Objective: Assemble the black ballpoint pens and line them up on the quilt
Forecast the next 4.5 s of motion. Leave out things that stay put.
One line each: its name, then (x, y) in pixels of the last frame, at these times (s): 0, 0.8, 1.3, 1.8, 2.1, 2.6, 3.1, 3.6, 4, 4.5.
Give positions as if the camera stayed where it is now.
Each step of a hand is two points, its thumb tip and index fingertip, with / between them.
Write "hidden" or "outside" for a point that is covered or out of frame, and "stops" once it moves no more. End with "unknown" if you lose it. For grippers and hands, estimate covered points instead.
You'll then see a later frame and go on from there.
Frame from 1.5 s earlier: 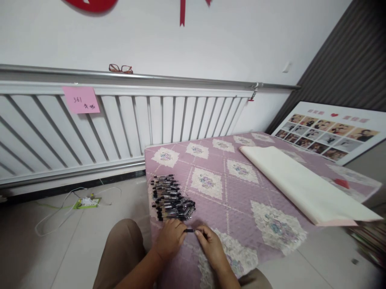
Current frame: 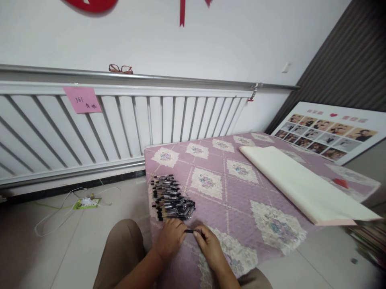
black ballpoint pen: (183, 230) (183, 230) (184, 230) (183, 230) (183, 230) (184, 230) (184, 228) (184, 227) (179, 221) (180, 221)
left hand: (186, 231)/(187, 231) (185, 231)/(187, 230) (185, 232)/(187, 230) (186, 232)/(187, 231) (186, 232)/(187, 230) (185, 231)/(187, 230) (184, 228)/(186, 227) (182, 228)/(184, 228) (178, 222)/(182, 221) (179, 223)/(183, 222)
right hand: (195, 231)/(194, 234) (194, 231)/(194, 236) (194, 232)/(193, 229) (195, 230)/(194, 236) (194, 231)/(193, 235) (194, 231)/(193, 231) (197, 228)/(195, 231) (201, 225)/(198, 224) (192, 207)/(194, 202) (198, 211)/(200, 202)

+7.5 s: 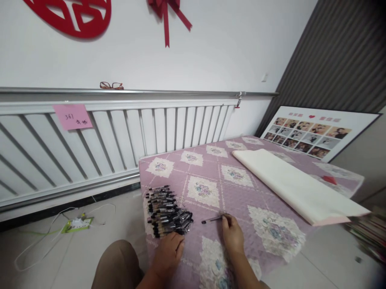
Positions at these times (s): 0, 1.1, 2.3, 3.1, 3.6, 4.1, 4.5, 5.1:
black ballpoint pen: hidden (169, 235) (172, 241) stops
left hand: (181, 243)/(185, 242) (172, 243)/(179, 236) (174, 244)/(179, 242) stops
right hand: (223, 217)/(223, 215) (190, 235)/(188, 235) (189, 237)/(183, 234) (188, 237)/(182, 233) (190, 239)/(186, 239) (194, 237)/(189, 233) (196, 239)/(194, 235) (189, 240)/(188, 238)

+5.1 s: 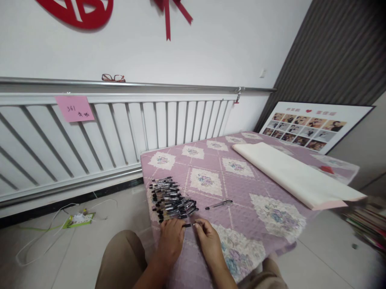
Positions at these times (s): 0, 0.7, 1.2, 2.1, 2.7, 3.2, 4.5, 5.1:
right hand: (196, 223)/(194, 222) (193, 229)/(192, 226) (193, 229)/(190, 228) (192, 229)/(190, 228) (192, 228)/(191, 233) (192, 229)/(190, 226) (198, 224)/(197, 228) (197, 225)/(197, 230)

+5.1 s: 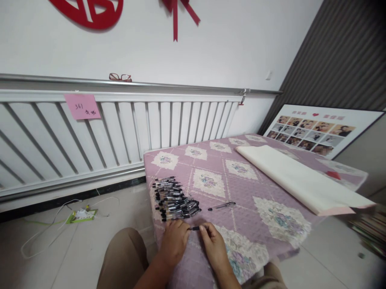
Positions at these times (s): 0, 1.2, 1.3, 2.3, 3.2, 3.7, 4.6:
black ballpoint pen: (188, 229) (182, 224) (182, 224) (183, 224) (188, 229) (190, 230) (225, 213)
clear pen cap with black clip: hidden (197, 212) (197, 212) (205, 219) (207, 224) (200, 228) (236, 212)
left hand: (188, 229)/(191, 231) (183, 226)/(186, 225) (183, 226)/(186, 225) (183, 227)/(186, 227) (188, 232)/(191, 231) stops
right hand: (201, 225)/(200, 231) (200, 216)/(199, 207) (199, 215)/(197, 204) (209, 223)/(207, 218) (206, 225)/(206, 218) (202, 228)/(199, 221) (238, 209)/(238, 208)

